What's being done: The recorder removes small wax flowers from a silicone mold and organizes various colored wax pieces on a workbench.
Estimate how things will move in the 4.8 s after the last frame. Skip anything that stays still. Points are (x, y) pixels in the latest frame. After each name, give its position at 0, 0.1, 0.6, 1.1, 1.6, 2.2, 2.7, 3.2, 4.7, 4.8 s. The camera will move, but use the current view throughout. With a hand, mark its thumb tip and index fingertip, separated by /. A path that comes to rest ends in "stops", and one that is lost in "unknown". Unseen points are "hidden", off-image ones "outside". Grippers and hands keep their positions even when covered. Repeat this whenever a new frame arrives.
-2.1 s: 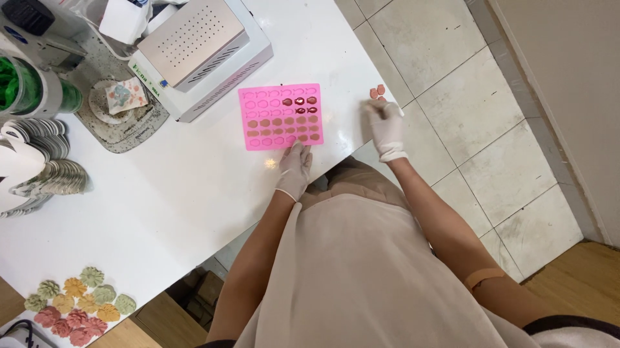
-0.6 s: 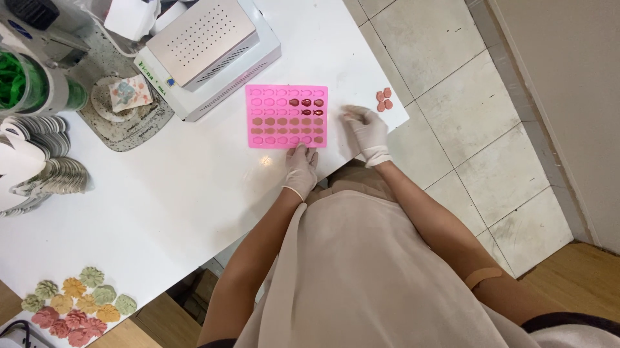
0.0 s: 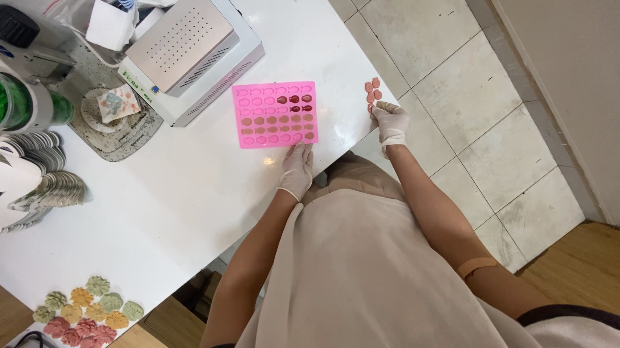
pink silicone mold: (275, 114) (275, 114) (274, 120) (277, 119) (276, 119) (284, 125) (284, 125) (288, 141) (279, 118) (279, 118)
small pink wax flower: (309, 135) (309, 135) (309, 141) (309, 142) (366, 112) (383, 109) (386, 114) (388, 119) stops
left hand: (301, 144)/(298, 140) (301, 144)/(297, 140) (304, 144)/(302, 142) (304, 144)/(303, 144) (306, 145)/(301, 144) (309, 155)/(306, 155) (285, 187)/(286, 190) (255, 217)/(254, 210) (258, 166)/(262, 160) (261, 168)/(265, 161)
right hand: (374, 106)/(377, 104) (377, 106)/(379, 105) (308, 148)/(304, 133) (311, 149)/(305, 136) (367, 114)/(365, 110) (389, 106)/(390, 104) (342, 112)/(335, 107) (257, 153)/(251, 149) outside outside

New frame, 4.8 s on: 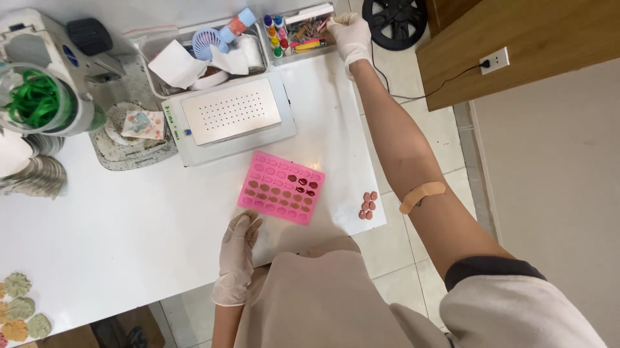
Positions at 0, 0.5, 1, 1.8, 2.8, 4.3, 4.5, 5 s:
small thin stick tool: (329, 22) (341, 59) (326, 182) (320, 182) (314, 178) (315, 181) (316, 180) (317, 171)
left hand: (244, 220)/(249, 213) (238, 225)/(246, 216) (279, 211)/(281, 213) stops
right hand: (329, 22)/(334, 22) (342, 70)/(343, 56) (333, 184)/(334, 181) (323, 185)/(322, 178) (317, 181)/(313, 179) (320, 182)/(315, 180) (321, 181)/(318, 180) (320, 172)/(321, 169)

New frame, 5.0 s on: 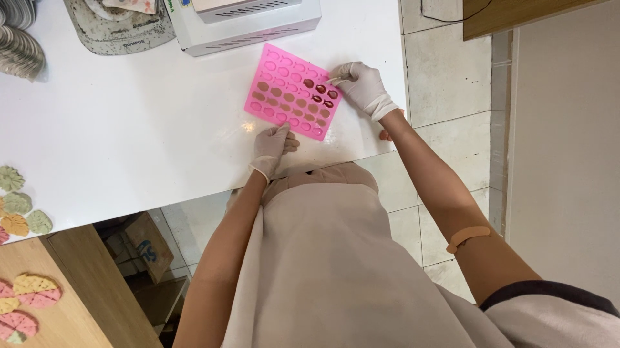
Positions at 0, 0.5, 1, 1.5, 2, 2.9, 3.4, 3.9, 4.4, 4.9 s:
pink silicone mold: (293, 92) (294, 106) (294, 106) (294, 106) (294, 106) (294, 106) (294, 106) (294, 106) (346, 74) (340, 74)
small pink wax flower: (259, 97) (259, 97) (259, 97) (259, 97) (259, 97) (259, 97) (259, 97) (259, 97) (259, 97) (339, 64)
small thin stick tool: (331, 80) (299, 101) (233, 130) (184, 115) (209, 114) (404, 24) outside hidden hidden hidden
left hand: (287, 124)/(292, 135) (267, 115)/(284, 116) (226, 137)/(229, 129) outside outside (254, 137)/(239, 117) (310, 129)/(293, 117) (322, 126)/(325, 124) (284, 83)/(278, 74) (290, 101)/(290, 95)
right hand: (335, 81)/(336, 78) (311, 103)/(305, 98) (240, 129)/(239, 123) (187, 114)/(188, 106) (212, 114)/(213, 105) (412, 28)/(406, 22) outside (365, 109)/(360, 106) (358, 115)/(369, 100) (305, 104)/(303, 82)

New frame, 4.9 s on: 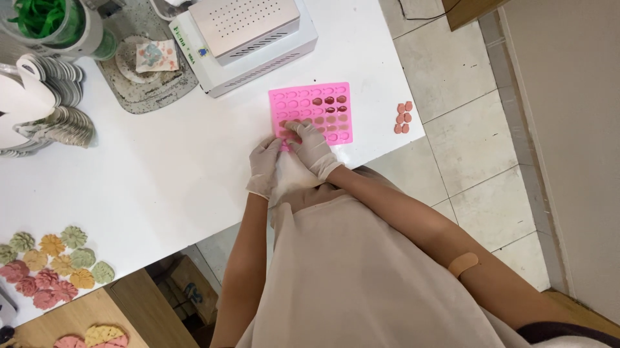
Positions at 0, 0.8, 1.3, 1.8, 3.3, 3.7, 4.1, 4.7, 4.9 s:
small pink wax flower: (286, 134) (287, 138) (286, 139) (286, 139) (392, 107) stops
left hand: (278, 140)/(278, 134) (282, 142)/(284, 138) (281, 142)/(285, 139) (280, 142)/(286, 139) (278, 143)/(284, 139) (278, 143)/(282, 139) (278, 143)/(283, 139) (283, 138)/(284, 133) (295, 142)/(291, 135)
right hand: (290, 143)/(283, 125) (288, 143)/(283, 127) (289, 145)/(282, 130) (288, 142)/(282, 131) (390, 109)/(403, 103) (390, 114)/(396, 100) (395, 117)/(396, 104) (455, 98)/(453, 97) (376, 126)/(375, 115)

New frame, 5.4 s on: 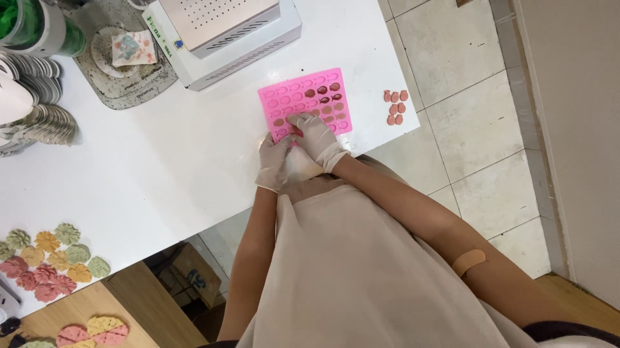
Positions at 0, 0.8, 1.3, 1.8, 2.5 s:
small pink wax flower: (294, 130) (292, 132) (352, 109) (387, 102) (390, 102)
right hand: (296, 136)/(288, 117) (293, 137)/(286, 123) (354, 115)/(354, 100) (383, 108)/(387, 100) (387, 108)/(397, 95)

